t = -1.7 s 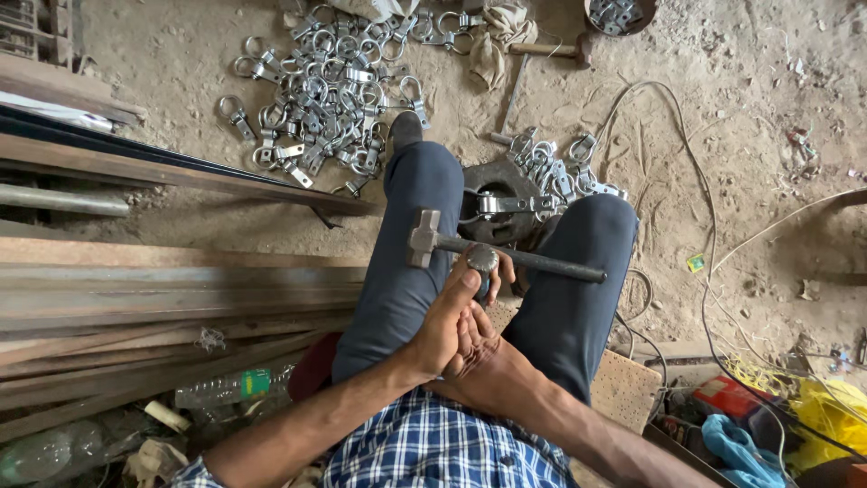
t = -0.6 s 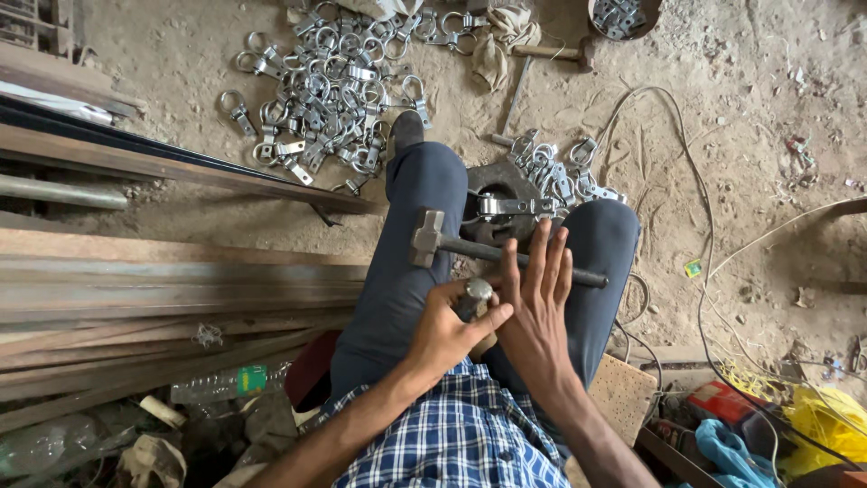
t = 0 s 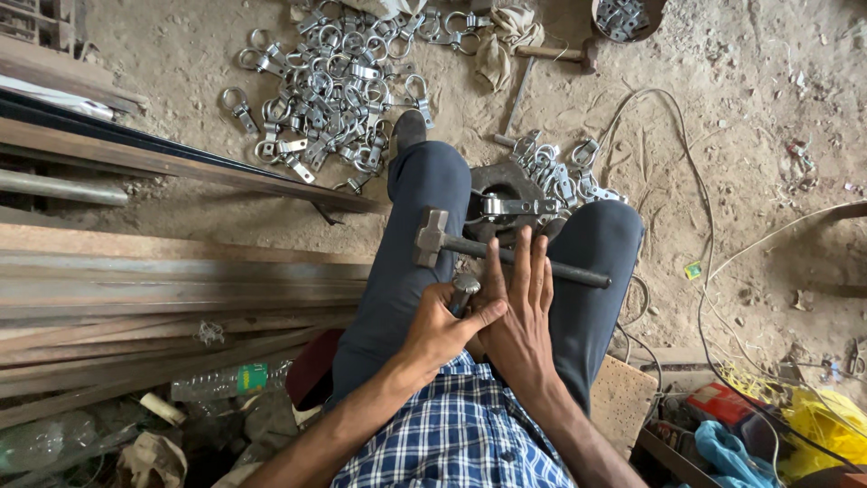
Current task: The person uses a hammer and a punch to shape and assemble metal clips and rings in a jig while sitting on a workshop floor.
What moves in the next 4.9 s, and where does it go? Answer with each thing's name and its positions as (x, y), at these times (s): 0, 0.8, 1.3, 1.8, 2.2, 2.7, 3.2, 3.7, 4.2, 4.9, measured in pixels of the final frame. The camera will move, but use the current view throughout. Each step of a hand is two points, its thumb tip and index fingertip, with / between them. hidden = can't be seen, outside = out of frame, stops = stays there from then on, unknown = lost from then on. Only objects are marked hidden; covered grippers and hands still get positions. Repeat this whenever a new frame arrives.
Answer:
small sledge hammer with dark metal handle: (496, 253) (496, 253) (543, 274) (660, 311) (666, 318) (660, 315) (652, 312) (643, 307) (597, 270) (582, 243)
steel punch with mushroomed head: (461, 296) (458, 294) (411, 247) (514, 202) (521, 203) (526, 206) (536, 206) (541, 204) (538, 208) (535, 210)
left hand: (501, 309)/(488, 318) (498, 309)/(489, 292) (425, 262)/(428, 233) (536, 209)/(536, 193) (540, 210)/(541, 194) (544, 209)/(547, 195) (541, 211)/(544, 190) (543, 210)/(546, 187) (539, 215)/(543, 193) (538, 217)/(544, 198)
right hand: (478, 295)/(495, 240) (479, 291)/(496, 234) (540, 287)/(551, 291) (673, 328)/(627, 324) (681, 335)/(633, 332) (676, 328)/(630, 327) (667, 323)/(625, 324) (645, 314)/(616, 319) (598, 287)/(578, 287) (578, 266)/(574, 268)

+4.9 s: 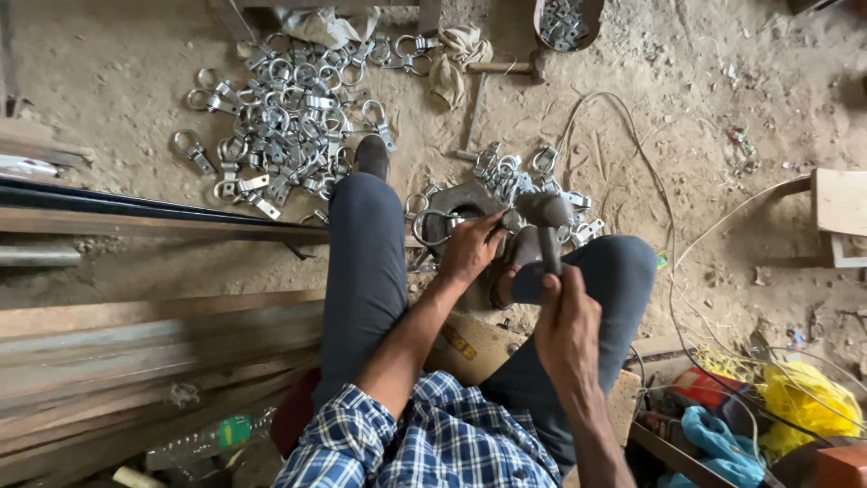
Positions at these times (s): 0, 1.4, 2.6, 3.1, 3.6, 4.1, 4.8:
small sledge hammer with dark metal handle: (550, 255) (589, 315) stops
steel punch with mushroomed head: (503, 224) (484, 217) (439, 208) (436, 198) (438, 200) (432, 197) (470, 217)
left hand: (507, 231)/(510, 211) (497, 223)/(498, 211) (472, 234)/(439, 207) (466, 229)/(428, 199) (467, 226)/(430, 200) (460, 211)/(434, 205) (493, 222)/(491, 213)
right hand: (549, 278)/(546, 279) (593, 322)/(565, 329) (586, 314)/(560, 324) (586, 315)/(561, 325) (587, 316)/(561, 325) stops

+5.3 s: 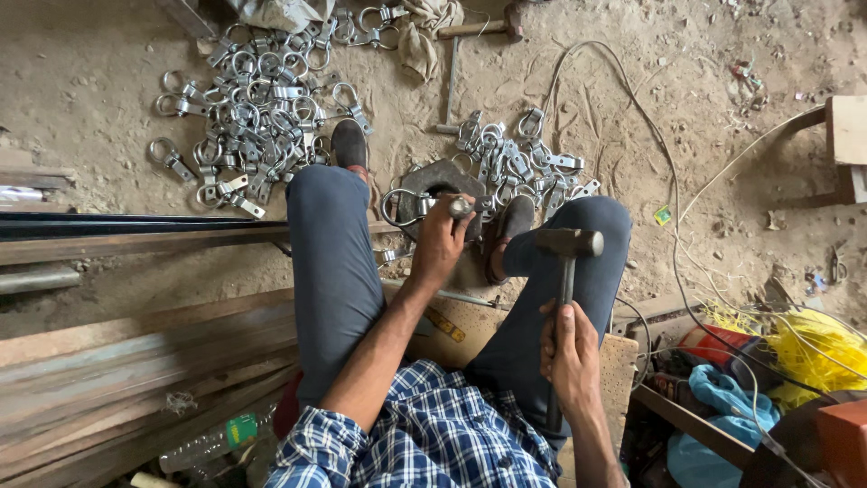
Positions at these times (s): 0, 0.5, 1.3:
small sledge hammer with dark metal handle: (565, 301) (532, 265) (531, 242)
right hand: (569, 306)/(542, 317) (527, 287)/(520, 291) (524, 274)/(523, 275)

